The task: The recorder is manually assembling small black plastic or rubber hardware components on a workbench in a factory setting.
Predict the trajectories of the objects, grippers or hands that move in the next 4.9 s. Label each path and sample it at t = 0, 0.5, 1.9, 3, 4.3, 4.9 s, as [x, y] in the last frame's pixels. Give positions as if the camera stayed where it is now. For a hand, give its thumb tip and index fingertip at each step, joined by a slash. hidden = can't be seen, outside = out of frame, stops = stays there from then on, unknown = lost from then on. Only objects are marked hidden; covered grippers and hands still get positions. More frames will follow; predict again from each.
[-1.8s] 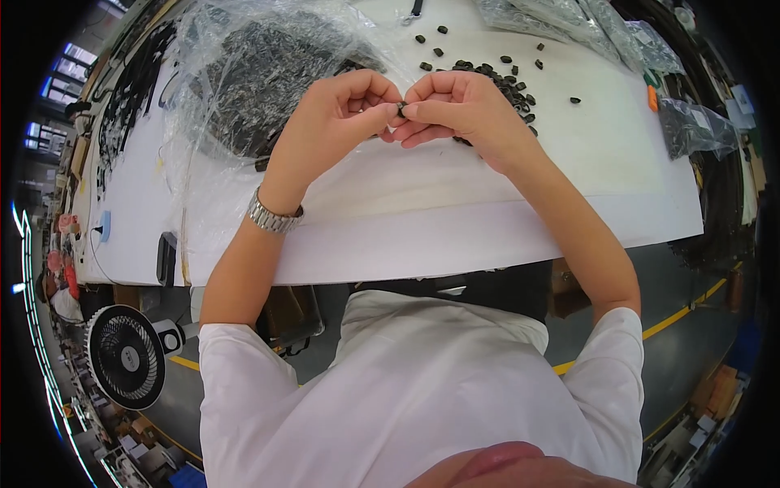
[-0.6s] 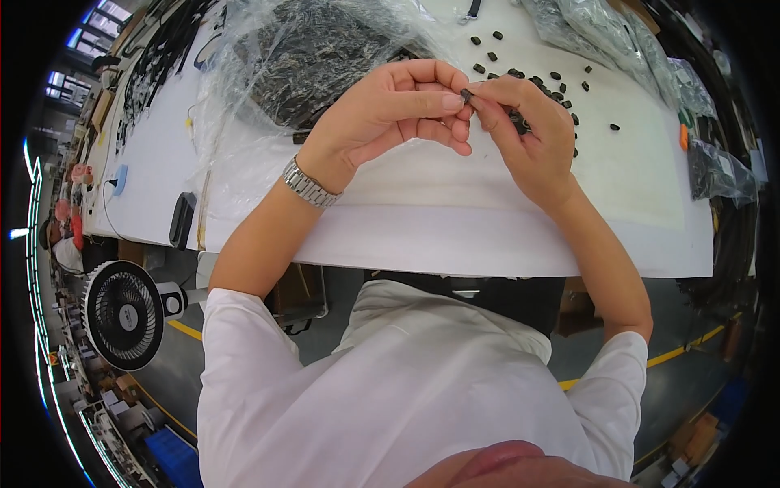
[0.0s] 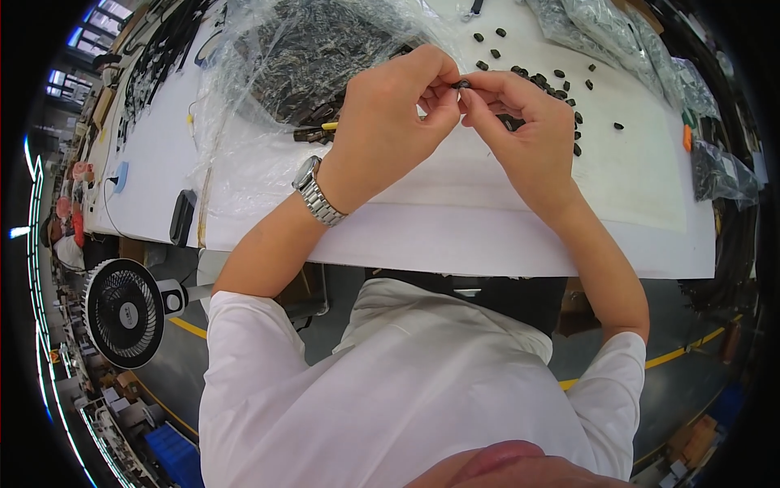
left hand: [450, 91]/[451, 76] [454, 97]/[456, 85] [459, 79]/[454, 75] [461, 88]/[463, 90] [449, 93]/[456, 84] [459, 95]/[460, 88]
right hand: [467, 98]/[464, 83] [465, 101]/[458, 94] [472, 85]/[456, 84] [478, 94]/[455, 103] stops

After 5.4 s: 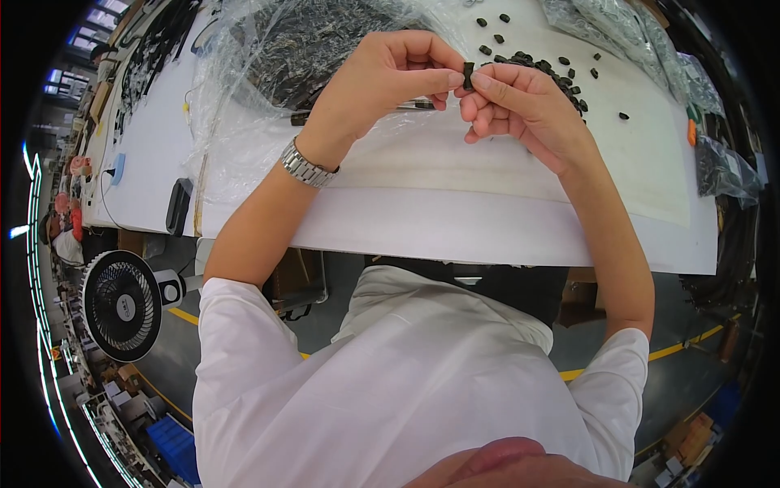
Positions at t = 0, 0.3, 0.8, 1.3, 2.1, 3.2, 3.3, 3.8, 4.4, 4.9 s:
small black plastic clip: [468, 74] [467, 75] [467, 74] [464, 77] [461, 71] [454, 76] [454, 78] [453, 87] [463, 99] [475, 67]
left hand: [458, 78]/[461, 73] [459, 80]/[463, 71] [459, 80]/[462, 70] [456, 82]/[458, 79] [448, 71]/[444, 66] [444, 78]/[446, 73] [441, 81]/[438, 78] [445, 87]/[445, 84] [467, 104]/[450, 102] [466, 66]/[474, 70]
right hand: [483, 73]/[466, 93] [483, 73]/[468, 95] [480, 70]/[467, 95] [473, 77]/[465, 97] [474, 68]/[461, 74] [478, 68]/[459, 75] [469, 69]/[451, 79] [462, 84]/[455, 89] [469, 105]/[473, 105] [486, 74]/[490, 69]

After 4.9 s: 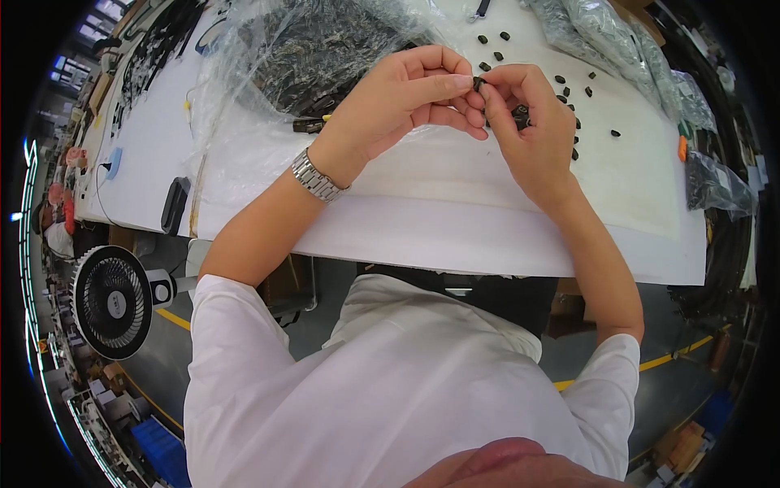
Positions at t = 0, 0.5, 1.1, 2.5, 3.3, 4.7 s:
left hand: [470, 82]/[477, 86] [462, 87]/[464, 73] [461, 92]/[462, 90] [462, 70]/[461, 68] [465, 81]/[465, 72] [411, 57]/[416, 50]
right hand: [488, 91]/[492, 86] [483, 93]/[478, 76] [478, 101]/[467, 88] [482, 77]/[461, 80] [485, 85]/[461, 92] [533, 80]/[533, 80]

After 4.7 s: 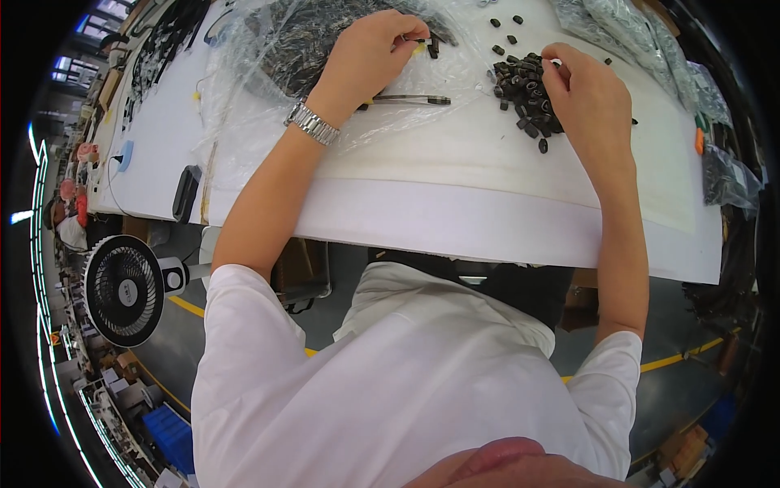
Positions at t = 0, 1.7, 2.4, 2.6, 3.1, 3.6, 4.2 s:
small black plastic clip: hidden [486, 64] [481, 64] [476, 68] [476, 75] [476, 83] [481, 80]
left hand: [420, 41]/[425, 35] [482, 69]/[488, 61] [477, 70]/[484, 64] [470, 74]/[473, 67] [466, 72]/[460, 69] [469, 80]/[463, 77] [473, 81]/[472, 76]
right hand: [545, 64]/[546, 64] [504, 71]/[489, 72] [499, 71]/[487, 75] [486, 77]/[478, 80] [479, 69]/[477, 80] [484, 74]/[473, 84] [493, 80]/[482, 81]

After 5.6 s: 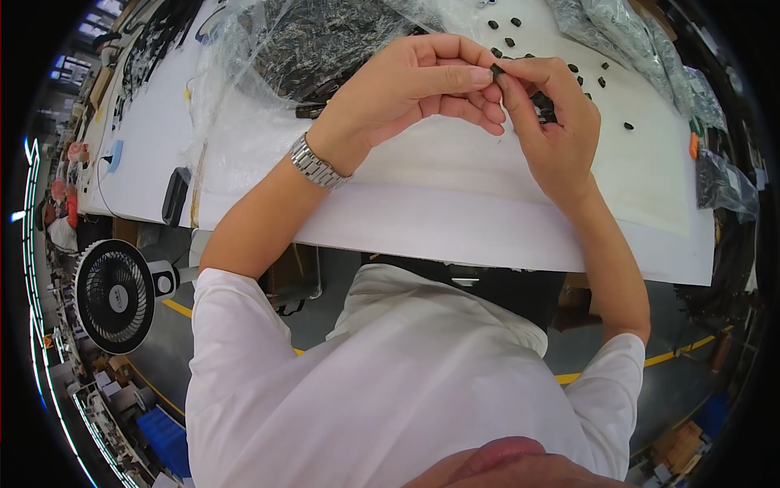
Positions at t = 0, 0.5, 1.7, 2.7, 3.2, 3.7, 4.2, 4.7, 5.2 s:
small black plastic clip: [495, 72] [480, 63] [476, 70] [481, 58] [476, 66] [488, 69] [487, 69] [493, 81] hidden
left hand: [485, 66]/[495, 76] [475, 71]/[471, 61] [460, 70]/[462, 59] [471, 61]/[469, 64] [473, 51]/[478, 71] [483, 67]/[482, 70] [481, 71]/[477, 77] [477, 67]/[479, 76] [430, 39]/[431, 32]
right hand: [506, 77]/[507, 70] [491, 76]/[485, 61] [486, 78]/[480, 66] [497, 67]/[475, 65] [491, 71]/[474, 71] [504, 68]/[479, 82] [490, 82]/[478, 76] [488, 92]/[497, 94] [515, 83]/[525, 86]

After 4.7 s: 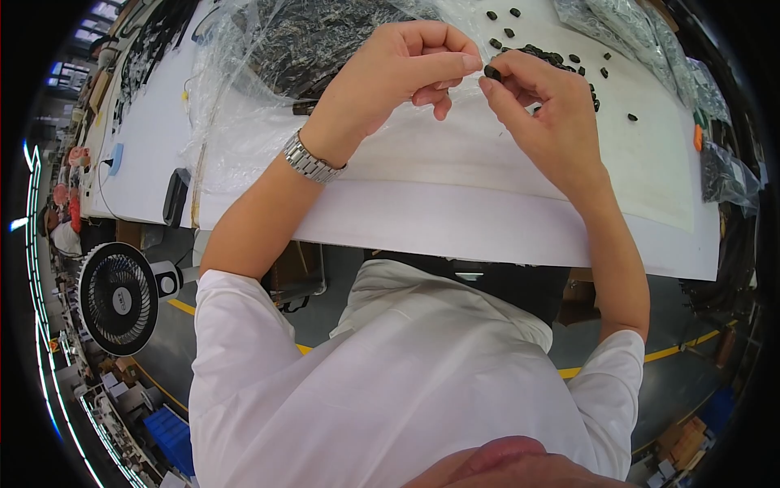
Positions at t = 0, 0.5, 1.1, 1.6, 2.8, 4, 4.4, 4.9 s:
small black plastic clip: hidden hidden [477, 67] [480, 75] [487, 61] [474, 86] [491, 69] [495, 63]
left hand: [475, 59]/[478, 68] [428, 32]/[428, 24] [466, 75]/[461, 68] [471, 66]/[471, 79] [475, 66]/[462, 67] [476, 92]/[468, 95] [482, 78]/[475, 77] [478, 58]/[496, 62]
right hand: [487, 84]/[497, 86] [516, 74]/[526, 78] [488, 70]/[486, 64] [494, 67]/[486, 72] [497, 63]/[495, 76] [488, 87]/[488, 92] [492, 75]/[493, 74] [507, 68]/[504, 57]

